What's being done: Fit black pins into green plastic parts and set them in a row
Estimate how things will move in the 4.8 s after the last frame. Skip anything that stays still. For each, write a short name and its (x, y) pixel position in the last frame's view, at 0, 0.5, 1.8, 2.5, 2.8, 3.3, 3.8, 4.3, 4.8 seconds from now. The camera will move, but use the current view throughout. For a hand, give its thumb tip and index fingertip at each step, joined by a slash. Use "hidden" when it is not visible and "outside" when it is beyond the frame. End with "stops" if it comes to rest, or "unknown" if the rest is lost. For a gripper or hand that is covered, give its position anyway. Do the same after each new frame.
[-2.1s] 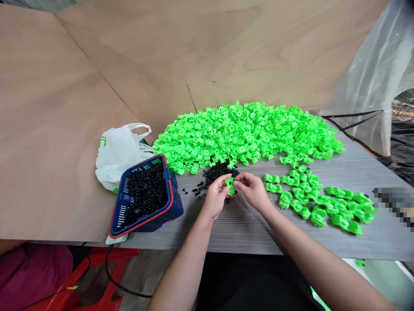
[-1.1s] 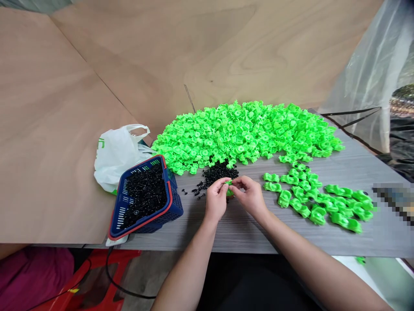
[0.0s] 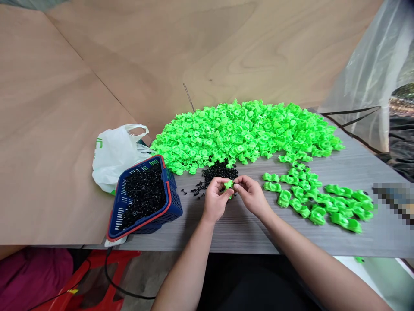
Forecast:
green plastic part: (229, 186) (231, 188) (222, 190) (223, 188) (226, 188) (228, 191) (225, 192) (227, 189) (228, 190)
left hand: (234, 189)/(229, 183) (235, 189)/(234, 181) (226, 188)/(223, 179) (226, 188)/(221, 179) (231, 190)/(229, 178) (231, 190)/(231, 179) (225, 185)/(228, 183) stops
right hand: (234, 185)/(234, 186) (235, 185)/(235, 185) (239, 194)/(234, 193) (239, 191)/(239, 190) (235, 189)/(233, 189) (233, 191)/(233, 194) (233, 191)/(230, 192) (231, 188)/(231, 184) (231, 187)/(231, 185)

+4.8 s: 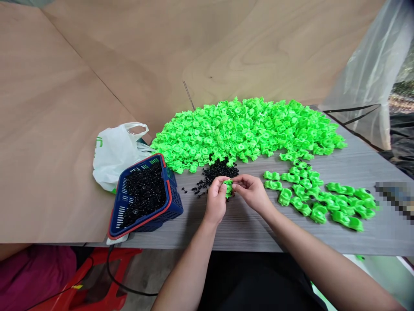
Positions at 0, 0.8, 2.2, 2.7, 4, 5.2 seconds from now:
green plastic part: (228, 188) (240, 184) (270, 182) stops
green plastic part: hidden hidden (217, 174) (228, 184) (233, 191) (233, 192)
left hand: (228, 183)/(230, 180) (221, 179)/(225, 178) (215, 175)/(215, 168) (236, 189)/(232, 176) (239, 195)/(236, 181) (232, 190)/(235, 183)
right hand: (231, 186)/(231, 184) (240, 181)/(240, 178) (241, 193)/(238, 194) (241, 182)/(241, 183) (240, 190)/(236, 194) (237, 191)/(239, 188)

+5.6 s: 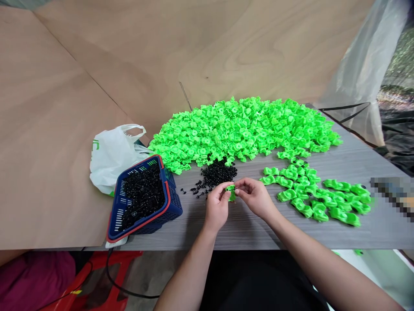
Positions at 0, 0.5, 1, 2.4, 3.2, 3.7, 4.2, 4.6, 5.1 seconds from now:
green plastic part: (231, 192) (234, 189) (216, 192) (226, 191) (229, 192) (228, 191) (230, 194) (261, 176) (292, 172)
left hand: (231, 190)/(233, 184) (238, 190)/(236, 182) (221, 188)/(216, 187) (228, 190)/(226, 181) (228, 188)/(229, 184) (227, 189)/(227, 184) (229, 189)/(229, 184) (236, 192)/(234, 181) (200, 168)/(198, 164)
right hand: (235, 191)/(235, 187) (238, 186)/(236, 183) (240, 189)/(236, 184) (234, 184)/(235, 180) (233, 188)/(229, 192) (232, 190)/(229, 185) (232, 190)/(229, 186) (263, 174)/(261, 169) (291, 173)/(291, 169)

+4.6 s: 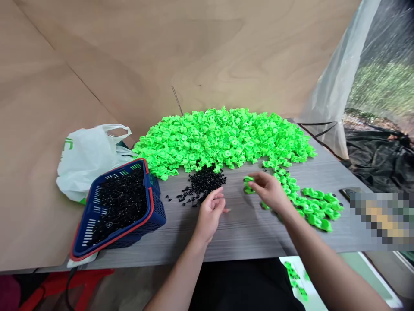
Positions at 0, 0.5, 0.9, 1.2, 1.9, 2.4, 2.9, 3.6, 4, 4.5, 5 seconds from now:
green plastic part: (248, 184) (277, 180) hidden hidden hidden hidden hidden hidden hidden hidden hidden
green plastic part: hidden hidden hidden (183, 165) (196, 169) (221, 195) (223, 201) (223, 204) (222, 200) (221, 202) (217, 205)
left hand: (224, 200)/(222, 189) (188, 175)/(187, 171) (187, 166)/(183, 159) (186, 165)/(185, 163) (193, 167)/(192, 162) (220, 192)/(221, 186) (222, 198)/(223, 189) (222, 198)/(225, 191) (220, 198)/(222, 191) (220, 199)/(223, 195) (225, 206)/(219, 197)
right hand: (250, 182)/(248, 178) (275, 182)/(275, 178) (266, 170)/(267, 169) (263, 169)/(262, 169) (226, 187)/(227, 187) (231, 189)/(231, 188) (226, 198)/(226, 198) (228, 201)/(226, 201) (227, 201)/(226, 199) (224, 200)/(225, 194) (227, 194)/(224, 194)

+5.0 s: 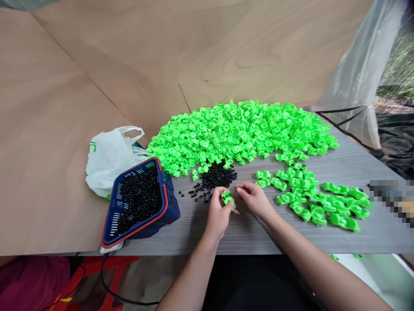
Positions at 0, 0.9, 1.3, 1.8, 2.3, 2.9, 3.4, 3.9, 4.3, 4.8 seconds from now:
green plastic part: (228, 200) (224, 198) (225, 197) (229, 192) (228, 195) (228, 193) (229, 196) (235, 199) (263, 196) (264, 192)
left hand: (236, 201)/(229, 192) (226, 195)/(218, 197) (228, 193)/(225, 186) (231, 193)/(229, 184) (227, 191)/(229, 187) (227, 192)/(227, 188) (228, 193)/(227, 188) (235, 192)/(234, 192) (199, 179)/(198, 176) (196, 178)/(194, 177)
right hand: (237, 189)/(234, 189) (236, 179)/(236, 179) (233, 180)/(233, 176) (235, 190)/(231, 193) (232, 192)/(229, 196) (233, 194)/(231, 192) (232, 195)/(231, 186) (238, 193)/(234, 192) (262, 198)/(258, 190) (259, 190)/(259, 184)

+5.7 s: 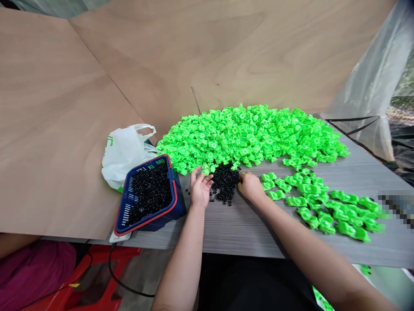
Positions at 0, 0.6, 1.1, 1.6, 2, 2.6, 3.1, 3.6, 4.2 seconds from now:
green plastic part: (206, 171) (225, 183) (229, 183) (229, 186) (230, 186) (231, 187) (215, 186) (219, 189) (221, 188)
left hand: (204, 174)/(201, 169) (232, 185)/(228, 173) (234, 187)/(233, 176) (229, 182)/(231, 177) (228, 182)/(232, 178) (231, 185)/(233, 179) (221, 186)/(213, 176) (223, 188)/(217, 187) (224, 189)/(217, 189)
right hand: (243, 182)/(241, 181) (235, 179)/(234, 181) (234, 183)/(232, 186) (234, 185)/(232, 184) (234, 185)/(233, 182) (232, 185)/(234, 183) (233, 206)/(232, 203) (234, 204)/(232, 205) (240, 198)/(235, 197)

